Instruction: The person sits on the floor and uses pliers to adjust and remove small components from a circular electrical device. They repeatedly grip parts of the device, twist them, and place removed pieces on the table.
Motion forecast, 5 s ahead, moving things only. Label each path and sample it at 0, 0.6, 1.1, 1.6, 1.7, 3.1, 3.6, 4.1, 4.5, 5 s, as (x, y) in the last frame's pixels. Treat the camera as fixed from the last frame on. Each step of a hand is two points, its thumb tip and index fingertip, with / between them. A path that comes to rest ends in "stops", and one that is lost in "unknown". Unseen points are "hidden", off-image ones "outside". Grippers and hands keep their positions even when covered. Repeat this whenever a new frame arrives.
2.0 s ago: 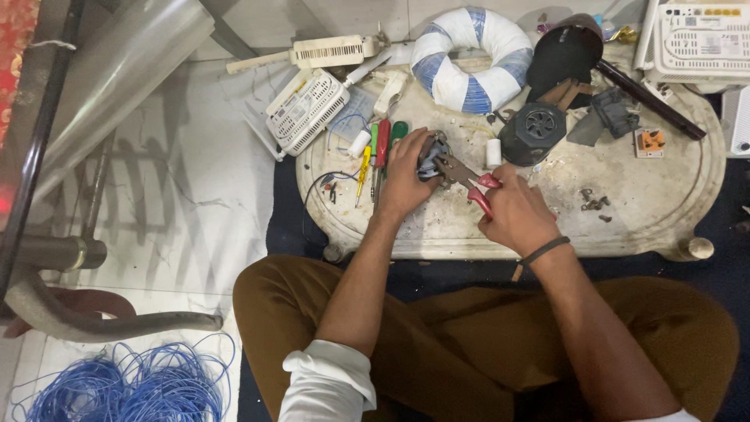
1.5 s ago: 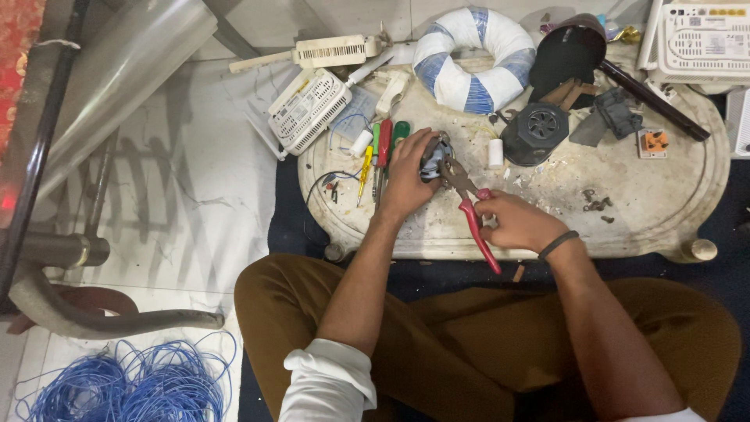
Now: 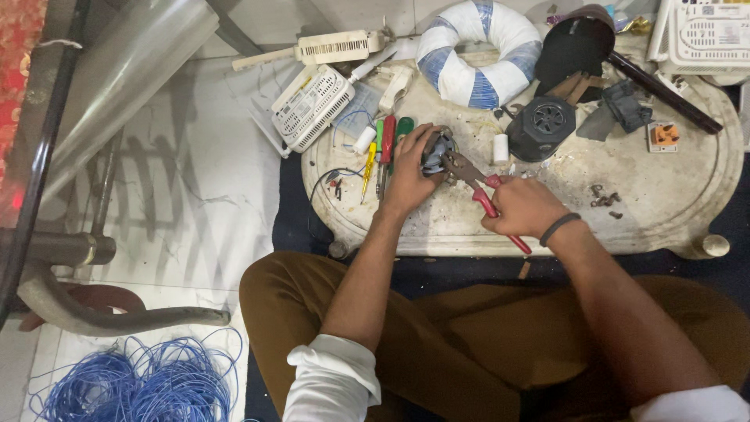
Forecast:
red-handled pliers: (479, 185) (492, 174) (476, 187) stops
left hand: (444, 179)/(437, 128) (441, 184)/(441, 130) (445, 179)/(439, 129) (446, 179)/(437, 128) (446, 178)/(438, 128) (438, 150)/(435, 129) stops
right hand: (489, 223)/(510, 219) (514, 206)/(536, 195) (473, 228)/(495, 220) (467, 225)/(486, 226) (467, 224)/(486, 223) (477, 234)/(482, 197) (467, 237)/(488, 195) (463, 233)/(480, 171) (464, 216)/(482, 172) (471, 218)/(475, 177)

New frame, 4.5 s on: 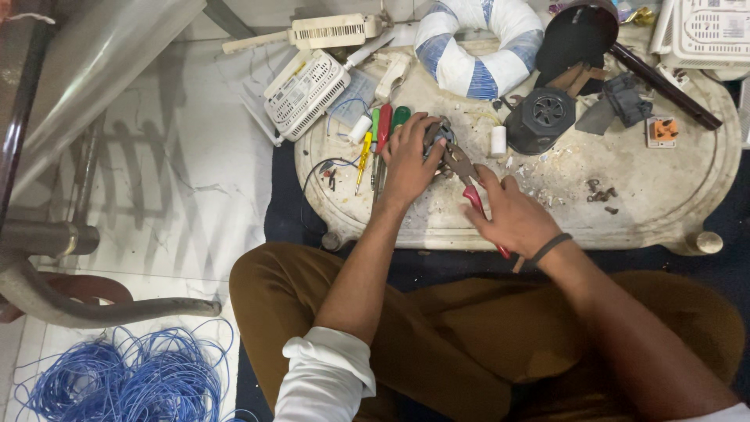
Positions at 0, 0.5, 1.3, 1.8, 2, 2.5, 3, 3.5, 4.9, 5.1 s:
red-handled pliers: (472, 184) (475, 182) (475, 181) (474, 183) (472, 183) (473, 182) (481, 183) (489, 167) (499, 206) (495, 208)
right hand: (464, 209)/(483, 164) (472, 211)/(475, 169) (473, 213)/(480, 177) (458, 221)/(490, 184) (469, 218)/(492, 184) (472, 213)/(494, 189) (485, 213)/(499, 185) (502, 197)/(504, 168) (495, 212)/(512, 200) (487, 207)/(507, 202)

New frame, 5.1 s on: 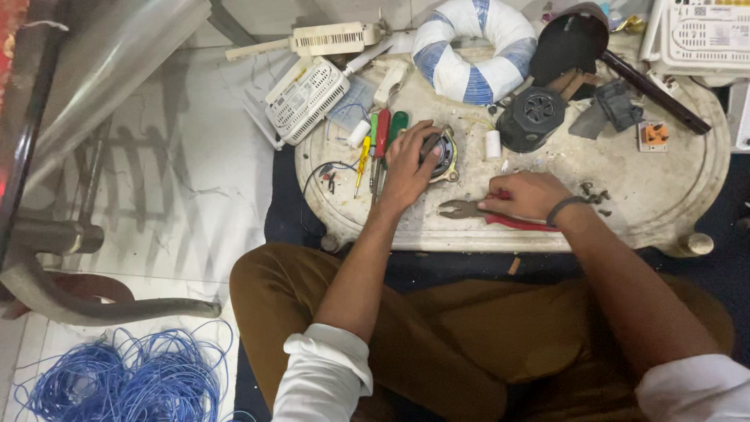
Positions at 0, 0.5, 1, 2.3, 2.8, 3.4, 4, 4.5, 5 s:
right hand: (481, 209)/(499, 204) (443, 175)/(453, 164) (449, 166)/(452, 159) (453, 180)/(449, 163) (445, 175)/(455, 167) (451, 174)/(451, 157) (445, 176)/(454, 163) (446, 177)/(451, 161) (438, 186)/(443, 166)

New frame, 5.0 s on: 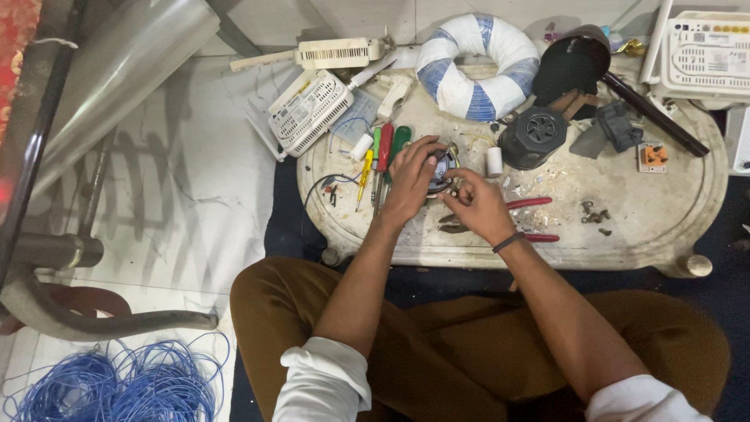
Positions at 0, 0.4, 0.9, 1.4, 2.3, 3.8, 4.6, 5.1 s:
right hand: (441, 199)/(446, 179) (444, 198)/(447, 175) (447, 193)/(454, 170) (452, 186)/(457, 180) (456, 185)/(454, 171) (455, 198)/(450, 193) (458, 189)/(456, 180) (459, 188)/(459, 173)

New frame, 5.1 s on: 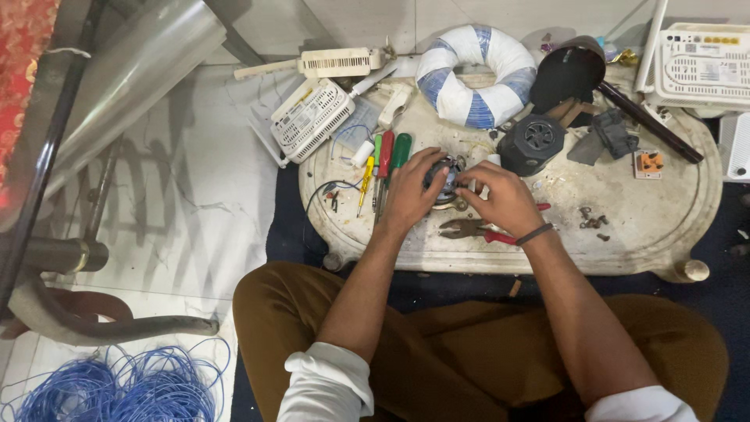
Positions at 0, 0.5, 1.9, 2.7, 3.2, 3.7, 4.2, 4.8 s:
left hand: (445, 171)/(444, 154) (450, 193)/(448, 158) (452, 201)/(464, 178) (451, 192)/(455, 186) (446, 182)/(445, 172) (449, 192)/(453, 181) (456, 193)/(457, 172) (455, 193)/(447, 181)
right hand: (459, 194)/(459, 180) (459, 192)/(460, 185) (472, 171)/(471, 169) (461, 193)/(453, 197) (460, 181)/(447, 196) (458, 186)/(449, 199) stops

